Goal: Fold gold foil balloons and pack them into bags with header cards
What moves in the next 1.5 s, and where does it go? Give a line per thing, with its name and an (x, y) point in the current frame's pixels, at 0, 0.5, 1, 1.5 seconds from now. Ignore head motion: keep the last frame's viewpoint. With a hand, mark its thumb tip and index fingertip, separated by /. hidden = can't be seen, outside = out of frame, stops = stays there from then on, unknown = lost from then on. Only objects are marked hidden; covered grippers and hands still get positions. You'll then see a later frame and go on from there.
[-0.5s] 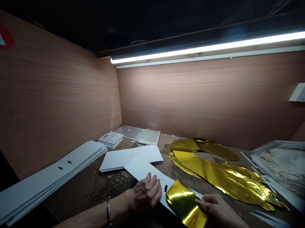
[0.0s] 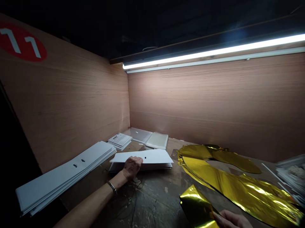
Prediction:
folded gold foil balloon: (201, 222) outside outside outside
white printed header card: (144, 157) (168, 183) (180, 192) (207, 208)
left hand: (141, 162)/(141, 164) (157, 185)/(162, 177) (162, 171)/(155, 160) (190, 215)/(199, 201)

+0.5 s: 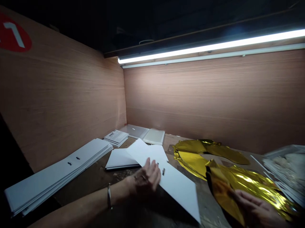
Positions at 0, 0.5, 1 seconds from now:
folded gold foil balloon: (197, 216) (199, 220) (199, 227)
white printed header card: (164, 176) (176, 185) (200, 197)
left hand: (153, 179)/(159, 171) (158, 166)/(152, 155) (185, 205)/(194, 192)

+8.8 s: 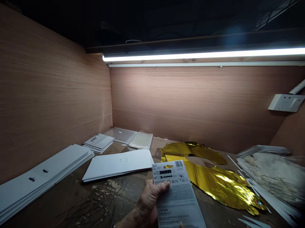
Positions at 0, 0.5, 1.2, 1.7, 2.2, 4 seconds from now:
white printed header card: (176, 195) (180, 197) (174, 187) (172, 182) (192, 223) (200, 196)
clear plastic bag: (178, 199) (182, 203) (175, 189) (174, 189) (193, 225) (196, 207)
thin white straw: hidden hidden hidden (274, 203) (254, 206) outside
left hand: (170, 183)/(173, 178) (176, 199)/(180, 190) (175, 186)/(171, 179) (167, 176)/(170, 177) (170, 227)/(161, 177) (191, 212)/(189, 210)

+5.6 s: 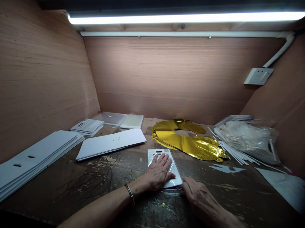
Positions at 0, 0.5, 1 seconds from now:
right hand: (189, 190)/(184, 195) (192, 220)/outside unknown

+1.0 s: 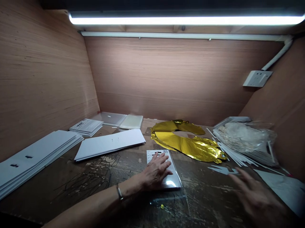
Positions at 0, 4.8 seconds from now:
large curved gold foil balloon: (185, 144) (183, 138)
left hand: (172, 175)/(171, 167) (168, 159)/(168, 158)

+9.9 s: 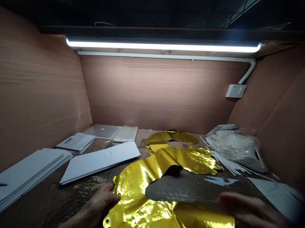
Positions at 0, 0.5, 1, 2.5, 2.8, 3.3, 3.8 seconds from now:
large curved gold foil balloon: (152, 199) (143, 173) (156, 181) (167, 181) (166, 179) (164, 184) (164, 183)
left hand: (123, 200)/(123, 192) (118, 195)/(119, 191) (123, 178)/(124, 174) (142, 219)/(144, 181) (149, 195)/(148, 168) unknown

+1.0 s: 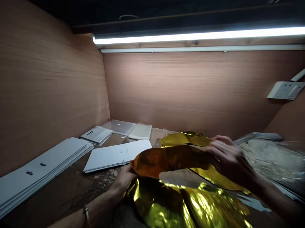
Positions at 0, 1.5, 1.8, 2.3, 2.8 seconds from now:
large curved gold foil balloon: (176, 190) (187, 190) (187, 189) (182, 192) (182, 191)
left hand: (140, 178)/(141, 173) (160, 227)/(161, 185) (167, 202)/(165, 171) unknown
right hand: (204, 157)/(201, 157) (167, 199)/(160, 179) (166, 198)/(159, 176) (204, 194)/(200, 177) (221, 181)/(228, 186)

